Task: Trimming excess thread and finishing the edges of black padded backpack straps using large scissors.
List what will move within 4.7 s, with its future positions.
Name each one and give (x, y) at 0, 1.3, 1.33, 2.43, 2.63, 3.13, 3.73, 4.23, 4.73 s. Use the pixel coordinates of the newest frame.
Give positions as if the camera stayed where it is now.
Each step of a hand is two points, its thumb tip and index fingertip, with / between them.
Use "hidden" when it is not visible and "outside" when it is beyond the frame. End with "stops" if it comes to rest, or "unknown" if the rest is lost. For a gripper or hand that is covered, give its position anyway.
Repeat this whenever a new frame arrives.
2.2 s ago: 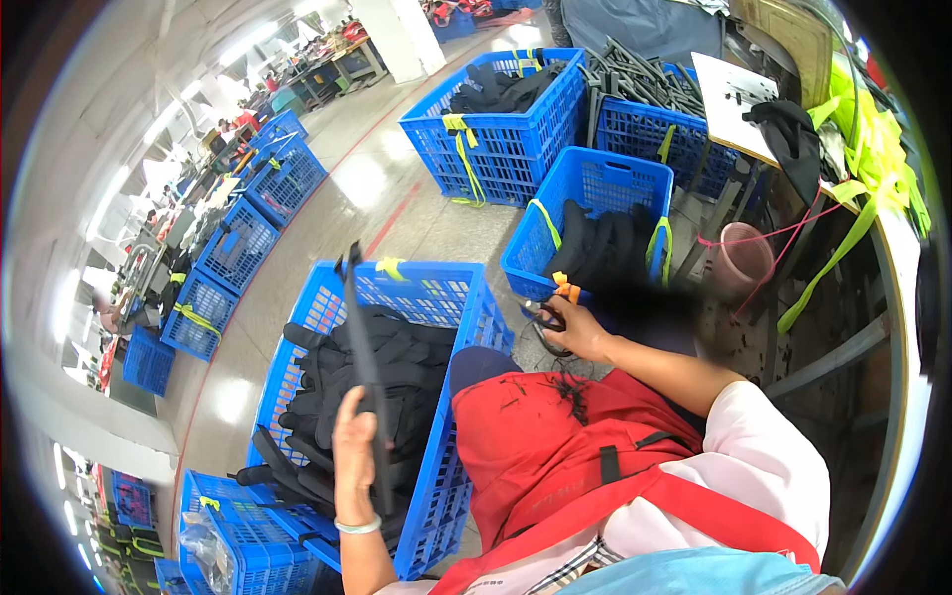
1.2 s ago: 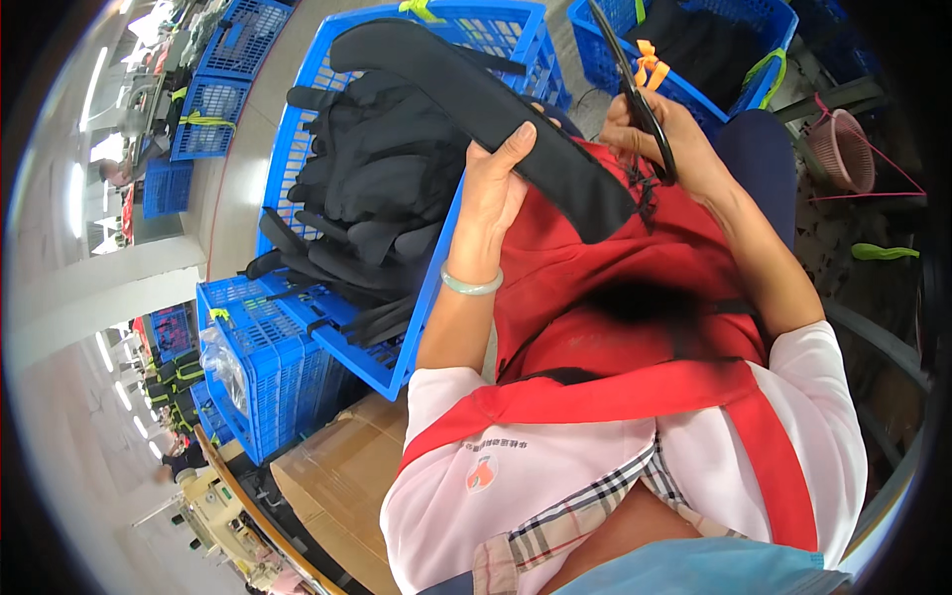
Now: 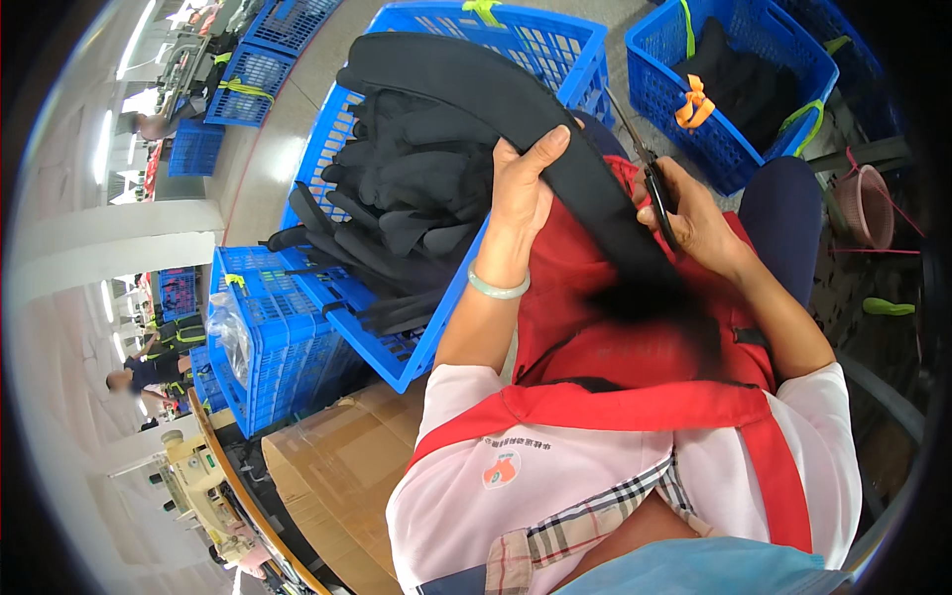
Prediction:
large black-handled scissors: (649, 171) (594, 187) (595, 188) (692, 161) (707, 155) (712, 185) (672, 215) (667, 236) (667, 238)
black padded backpack strap: (547, 131) (512, 107) (511, 97) (571, 264) (564, 237) (539, 150) (517, 142) (528, 143) (532, 146)
left hand: (563, 130)/(557, 115) (524, 104)/(531, 99) (520, 98)/(526, 93) (549, 297)/(546, 277) (558, 236)/(553, 220) (632, 195)/(623, 167) (600, 200)/(586, 173) (610, 212)/(599, 184) (612, 219)/(601, 190)
right hand: (633, 211)/(647, 189) (593, 223)/(609, 199) (594, 226)/(611, 205) (666, 183)/(669, 180) (674, 180)/(675, 168) (668, 209)/(672, 192) (660, 268)/(670, 228) (667, 303)/(679, 233) (661, 283)/(676, 249)

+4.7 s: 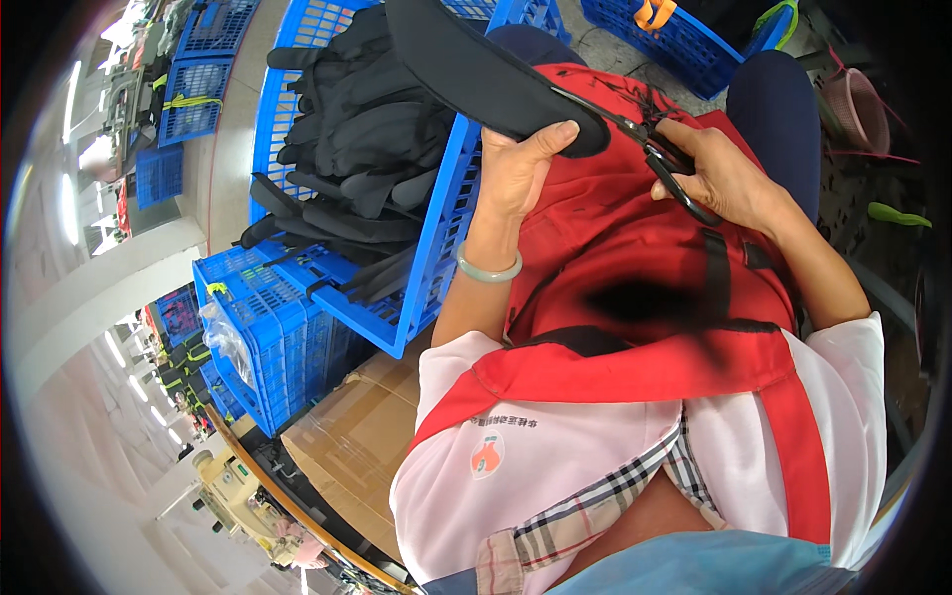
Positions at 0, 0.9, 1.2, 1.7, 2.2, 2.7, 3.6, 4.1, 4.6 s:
large black-handled scissors: (646, 143) (624, 138) (633, 136) (617, 127) (620, 121) (621, 131) (617, 116) (604, 123) (609, 121)
black padded backpack strap: (461, 67) (474, 73) (489, 73) (473, 72) (468, 71) (451, 71) (440, 72) (450, 72) (471, 74)
left hand: (574, 129)/(554, 98) (561, 118)/(545, 92) (547, 114)/(535, 88) (533, 107)/(517, 78) (528, 104)/(513, 75) (524, 101)/(508, 77) (523, 107)/(501, 81) (530, 109)/(513, 84) (517, 100)/(500, 76)
right hand: (648, 195)/(659, 154) (631, 197)/(643, 148) (629, 179)/(646, 151) (634, 172)/(634, 134) (649, 174)/(632, 113) (644, 182)/(639, 126) (634, 172)/(632, 108) (629, 161)/(620, 123) (625, 157)/(624, 122)

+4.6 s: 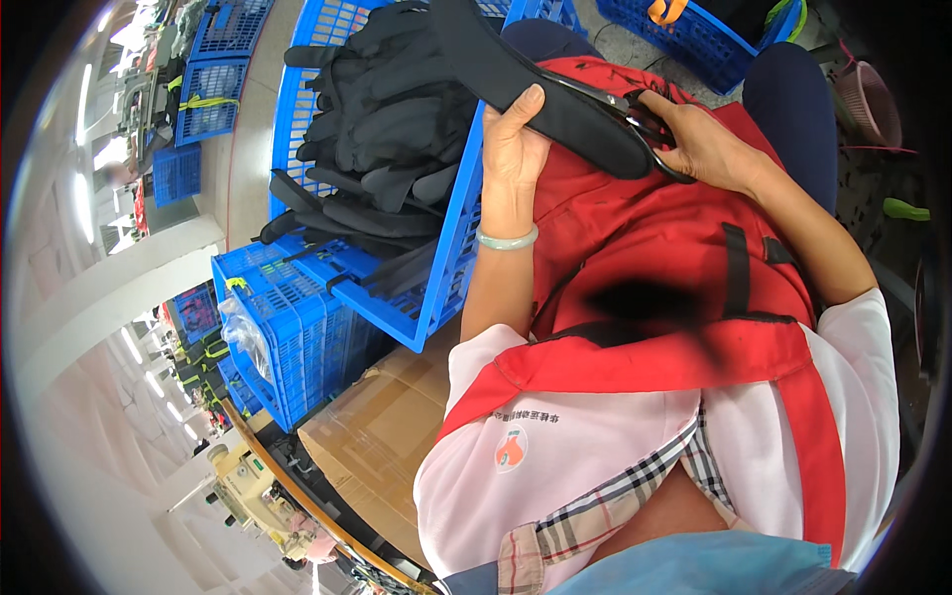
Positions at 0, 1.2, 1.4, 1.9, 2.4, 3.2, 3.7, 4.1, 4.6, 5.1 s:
large black-handled scissors: (628, 113) (640, 116) (635, 117) (631, 107) (625, 112) (624, 111) (623, 97) (621, 104) (638, 98) (673, 91)
black padded backpack strap: (491, 67) (490, 67) (492, 63) (504, 65) (500, 62) (504, 66) (507, 66) (513, 62) (524, 64) (521, 96)
left hand: (537, 92)/(519, 69) (555, 99)/(538, 72) (565, 102)/(547, 74) (552, 97)/(538, 68) (558, 94)/(542, 68) (565, 98)/(549, 69) (542, 83)/(539, 63) (546, 78)/(546, 62) (569, 91)/(559, 71) (521, 91)/(512, 66)
right hand: (645, 148)/(643, 113) (662, 171)/(651, 108) (655, 156)/(643, 109) (647, 145)/(642, 107) (640, 152)/(639, 114) (647, 155)/(638, 107) (640, 131)/(640, 100) (624, 128)/(626, 94) (633, 131)/(627, 123) (665, 142)/(649, 115)

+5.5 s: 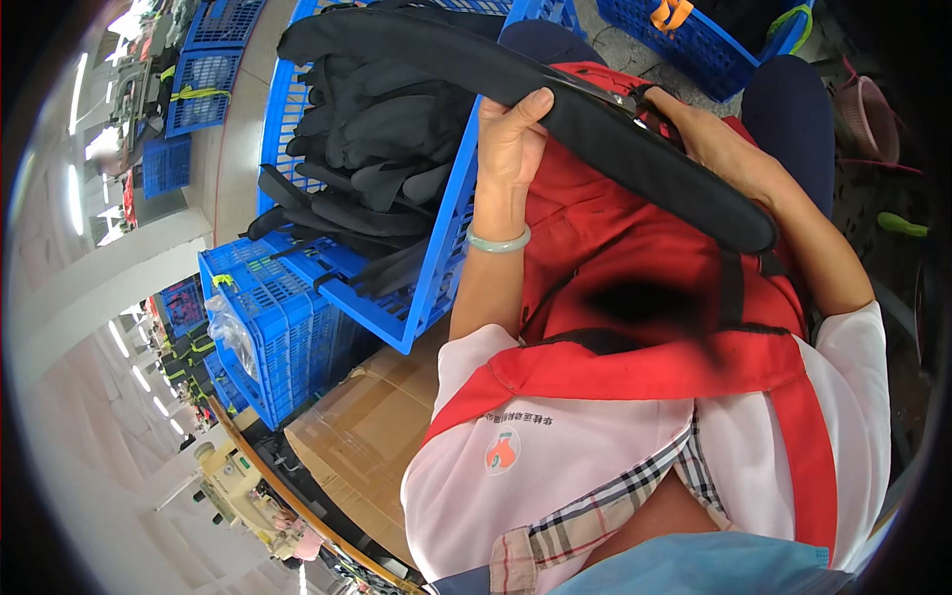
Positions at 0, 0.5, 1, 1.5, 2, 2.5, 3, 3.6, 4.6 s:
large black-handled scissors: (631, 106) (638, 106) (634, 111) (625, 107) (619, 101) (618, 99) (613, 101) (593, 91) (589, 76)
black padded backpack strap: (538, 95) (546, 95) (547, 95) (550, 97) (560, 104) stops
left hand: (547, 97)/(532, 72) (560, 103)/(544, 73) (561, 101)/(543, 73) (555, 93)/(539, 69) (565, 98)/(552, 75) (543, 87)/(533, 65) stops
right hand: (653, 152)/(638, 109) (666, 153)/(654, 109) (651, 145)/(650, 118) (644, 142)/(639, 108) (636, 135)/(634, 101) (645, 151)/(637, 96) (631, 138)/(631, 103) (613, 128)/(614, 100) (609, 110)/(611, 94)

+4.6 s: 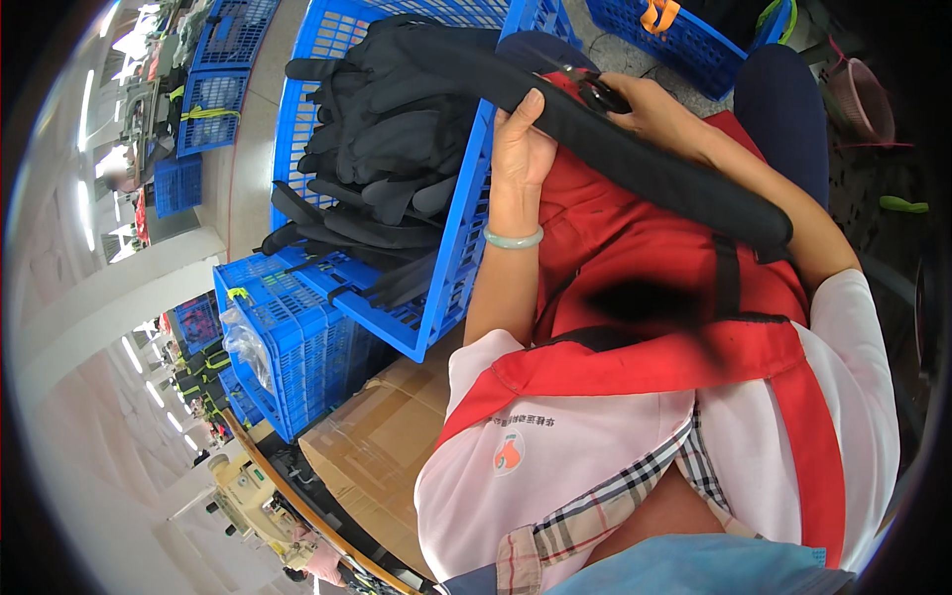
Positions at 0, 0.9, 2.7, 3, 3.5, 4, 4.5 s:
large black-handled scissors: (583, 83) outside (652, 30) (640, 48) (638, 73) (653, 88) (629, 161)
black padded backpack strap: (556, 115) outside hidden hidden hidden hidden hidden
black padded backpack strap: hidden hidden (341, 160) (294, 112) (565, 77) (511, 94) (483, 93)
left hand: (541, 95)/(531, 73) (663, 84)/(666, 72) (302, 166)/(295, 161) (312, 135)/(310, 139) (625, 209)/(625, 213) (587, 130)/(582, 111) (506, 91)/(503, 81)
right hand: (605, 115)/(605, 100) outside (663, 51)/(658, 40) (623, 58)/(630, 70) (635, 141)/(633, 113) (634, 121)/(645, 114) (636, 202)/(639, 177)

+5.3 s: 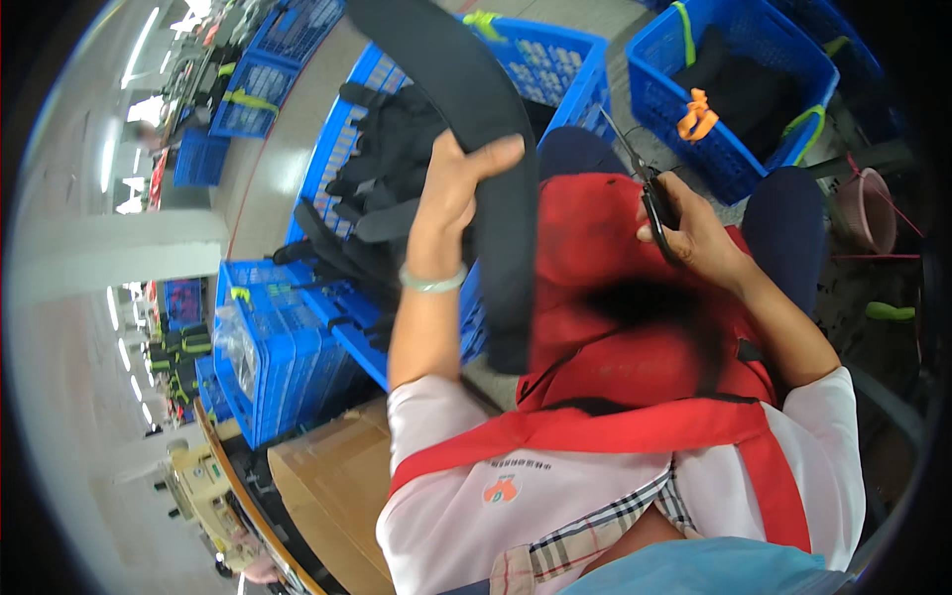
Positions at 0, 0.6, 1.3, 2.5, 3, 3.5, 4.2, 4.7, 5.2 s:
large black-handled scissors: (647, 181) (698, 156) (682, 189) (673, 258) (659, 257) (651, 248) (642, 237) (639, 235) (642, 225)
black padded backpack strap: (498, 141) (582, 291) (523, 165) (529, 170) (521, 172) (526, 171) (526, 170) (533, 177) (544, 172)
left hand: (527, 157)/(520, 135) (586, 318)/(577, 306) (600, 235)/(603, 211) (599, 225)/(591, 195) (591, 231)/(581, 198) (599, 233)/(590, 202) (577, 216)/(571, 187) (582, 219)/(577, 191) (580, 205)/(572, 176)
right hand: (635, 230)/(647, 204) (664, 180)/(671, 175) (643, 205)/(638, 199) (674, 323)/(679, 254) (658, 309)/(669, 256) (649, 294)/(664, 261) (647, 271)/(655, 238) (648, 268)/(655, 239) (647, 265)/(654, 222)

